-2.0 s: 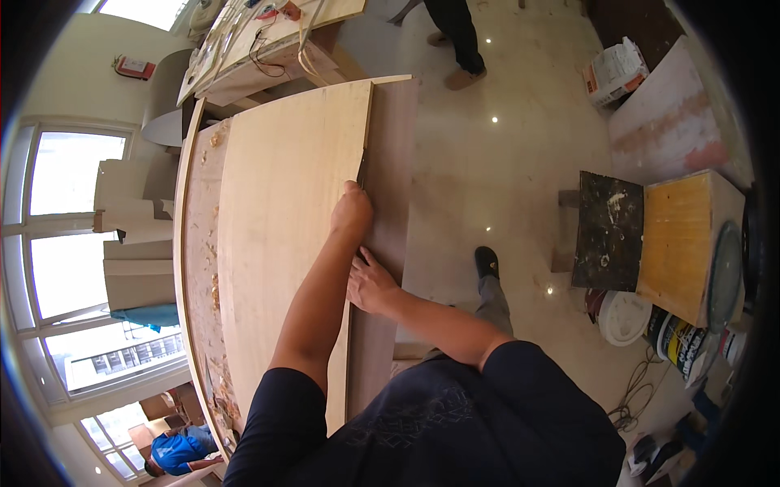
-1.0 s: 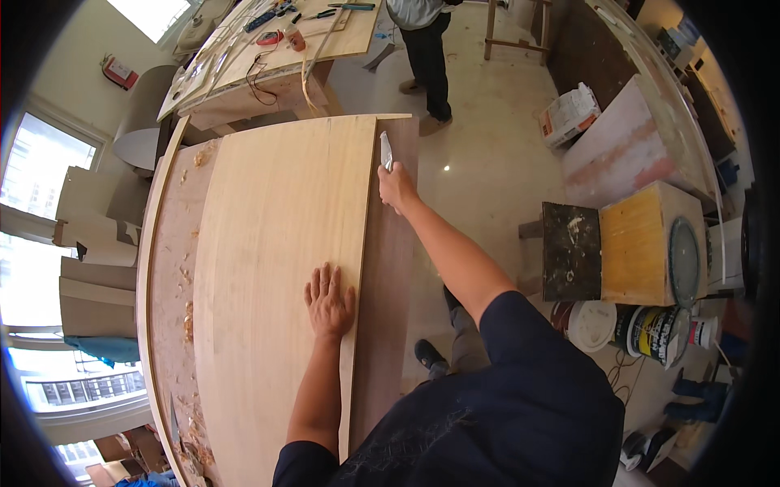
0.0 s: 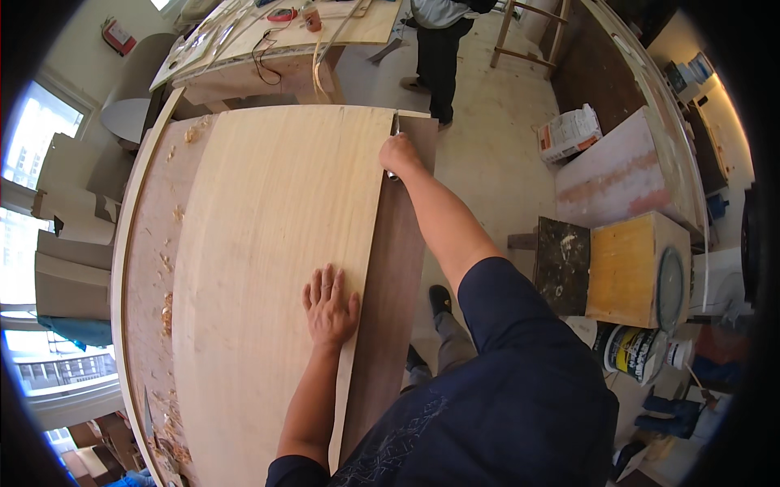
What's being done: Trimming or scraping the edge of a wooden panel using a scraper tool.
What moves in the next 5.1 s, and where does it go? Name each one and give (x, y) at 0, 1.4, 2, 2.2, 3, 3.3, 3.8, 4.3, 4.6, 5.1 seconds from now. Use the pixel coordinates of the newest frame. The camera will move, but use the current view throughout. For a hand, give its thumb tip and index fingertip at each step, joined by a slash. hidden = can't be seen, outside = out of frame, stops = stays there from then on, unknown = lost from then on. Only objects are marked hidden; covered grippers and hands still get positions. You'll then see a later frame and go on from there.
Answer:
metal scraper tool: (395, 144) (385, 201) (380, 208) (383, 206) (387, 227) (384, 250) (376, 284) (379, 252) (388, 182) (399, 140)
left hand: (354, 292)/(338, 269) (356, 288)/(340, 264) (350, 291)/(334, 268) (342, 345)/(331, 321) unknown
right hand: (387, 144)/(395, 140) (378, 211)/(383, 210) (370, 219)/(377, 216) (372, 213)/(377, 211) (379, 236)/(383, 234) (376, 262)/(380, 256) (368, 297)/(373, 290) (372, 260)/(377, 256) (384, 179)/(391, 182) (391, 142)/(396, 141)

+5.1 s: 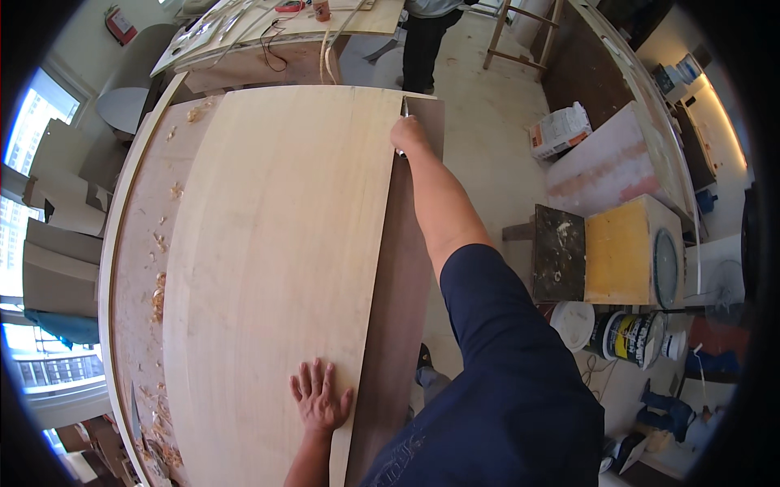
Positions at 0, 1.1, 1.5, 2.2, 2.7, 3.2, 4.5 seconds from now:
metal scraper tool: (405, 123) (400, 168) (391, 219) (378, 298) (373, 315) (373, 305) (384, 304)
left hand: (349, 388)/(327, 363) (350, 387)/(329, 360) (350, 381)/(330, 354) (349, 375)/(331, 351) (344, 374)/(321, 351) (329, 454)/(314, 436) (334, 454)/(319, 437)
right hand: (397, 124)/(401, 124) (396, 169)/(400, 170) (386, 223)/(391, 221) (371, 305)/(381, 299) (367, 319)/(376, 317) (364, 308)/(375, 305) (373, 312)/(378, 306)

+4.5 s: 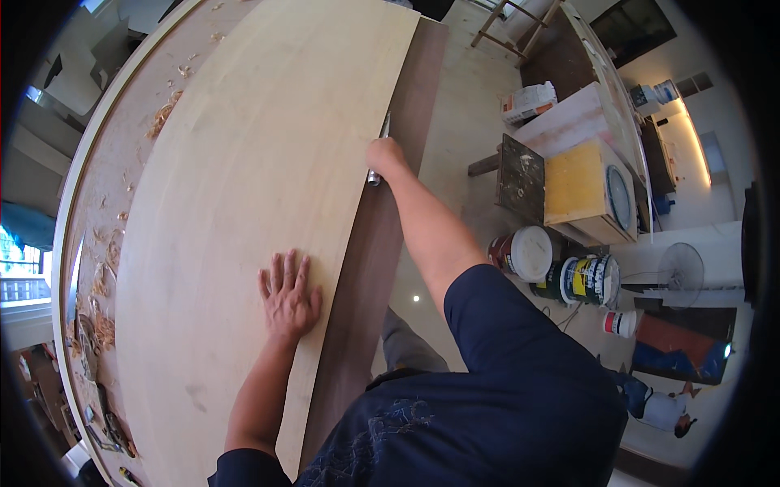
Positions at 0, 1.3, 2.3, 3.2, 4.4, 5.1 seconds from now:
metal scraper tool: (381, 146) (381, 134) (382, 141) (351, 242) (362, 203) (346, 282)
left hand: (316, 286)/(305, 255) (312, 287)/(300, 256) (316, 286)/(304, 255) (314, 276)/(297, 246) (282, 407)/(260, 385) (284, 405)/(263, 384)
right hand: (371, 150)/(374, 151) (378, 133)/(381, 136) (375, 145)/(377, 146) (343, 241)/(349, 243) (352, 205)/(356, 204) (339, 284)/(345, 278)

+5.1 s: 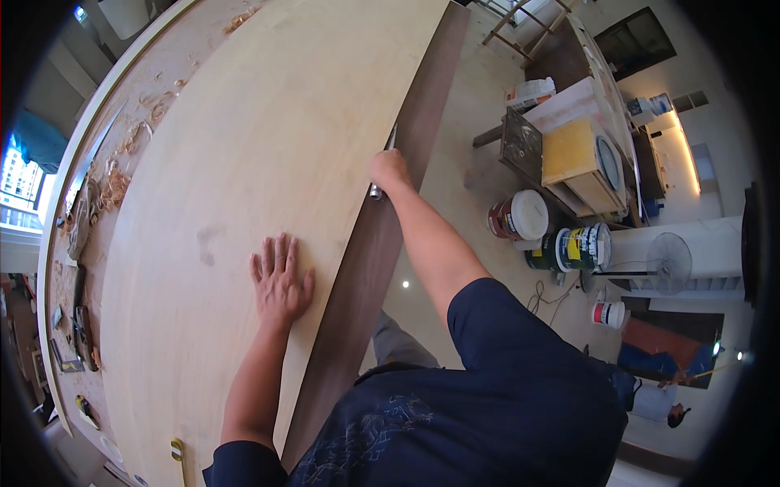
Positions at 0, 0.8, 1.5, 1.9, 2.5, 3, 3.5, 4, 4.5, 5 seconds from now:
metal scraper tool: (385, 159) (357, 226) (411, 88) (410, 86) (390, 142) (363, 219) (354, 211) (363, 211) (340, 284) (311, 350)
right hand: (380, 158)/(383, 160) (352, 223)/(359, 224) (409, 82)/(410, 86) (406, 83)/(406, 88) (383, 143)/(384, 145) (351, 221)/(359, 218) (343, 214)/(346, 214) (351, 215)/(354, 215) (331, 288)/(335, 284) (304, 350)/(313, 345)

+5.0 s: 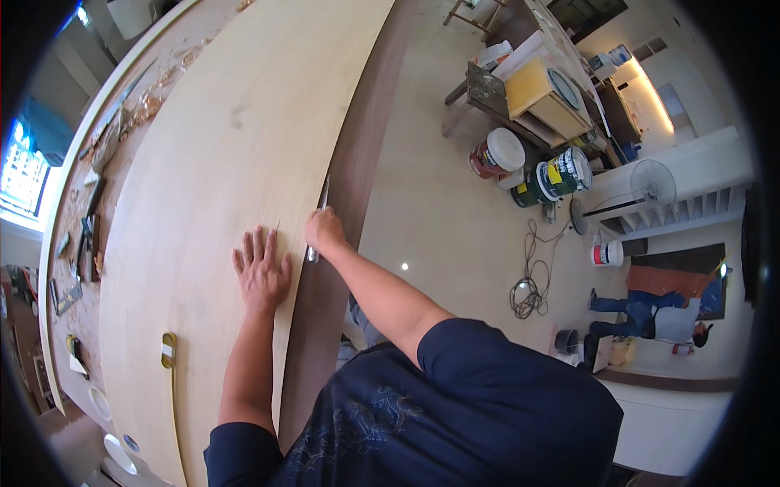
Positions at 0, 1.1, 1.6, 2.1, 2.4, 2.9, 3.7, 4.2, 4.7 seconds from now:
metal scraper tool: (321, 215) (361, 99) (341, 159) (319, 224) (315, 221) (329, 186) (308, 283) (296, 328) (323, 209)
left hand: (285, 254)/(270, 227) (285, 267)/(268, 241) (286, 257)/(270, 230) (284, 251)/(268, 225) (274, 272)/(257, 248) (263, 417)/(244, 397) stops
right hand: (314, 211)/(322, 215) (350, 103)/(353, 107) (332, 169)/(339, 163) (307, 234)/(313, 230) (303, 220)/(313, 221) (316, 193)/(320, 195) (300, 294)/(303, 288) (292, 328)/(294, 325) (311, 212)/(312, 214)

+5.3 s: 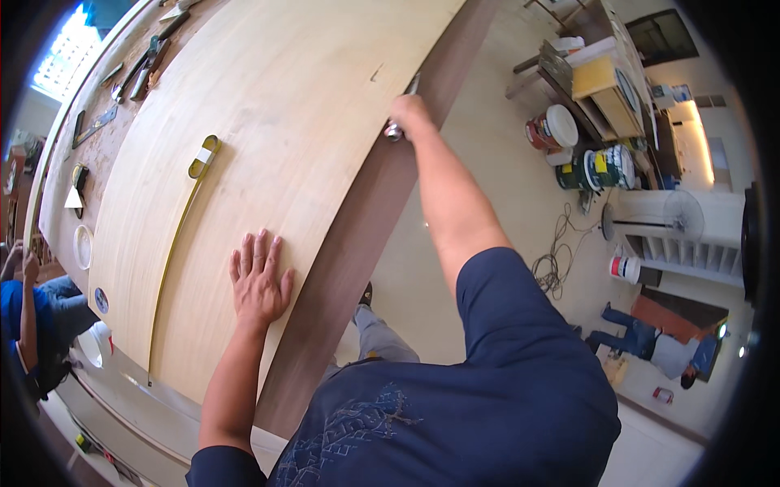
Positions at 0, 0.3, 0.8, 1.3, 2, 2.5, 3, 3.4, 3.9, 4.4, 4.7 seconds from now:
metal scraper tool: (405, 105) (370, 161) (336, 219) (346, 290) (281, 383) (260, 383) (261, 403) (266, 431) (254, 440) (260, 393) (320, 363)
right hand: (394, 103)/(391, 109) (358, 164)/(355, 168) (329, 219)/(332, 218) (339, 304)/(344, 290) (307, 389)/(296, 379) (324, 375)/(323, 369) (342, 367)/(343, 364) (290, 388)/(284, 386) (285, 396)/(283, 392) (298, 404)/(298, 395) (310, 371)/(300, 367)

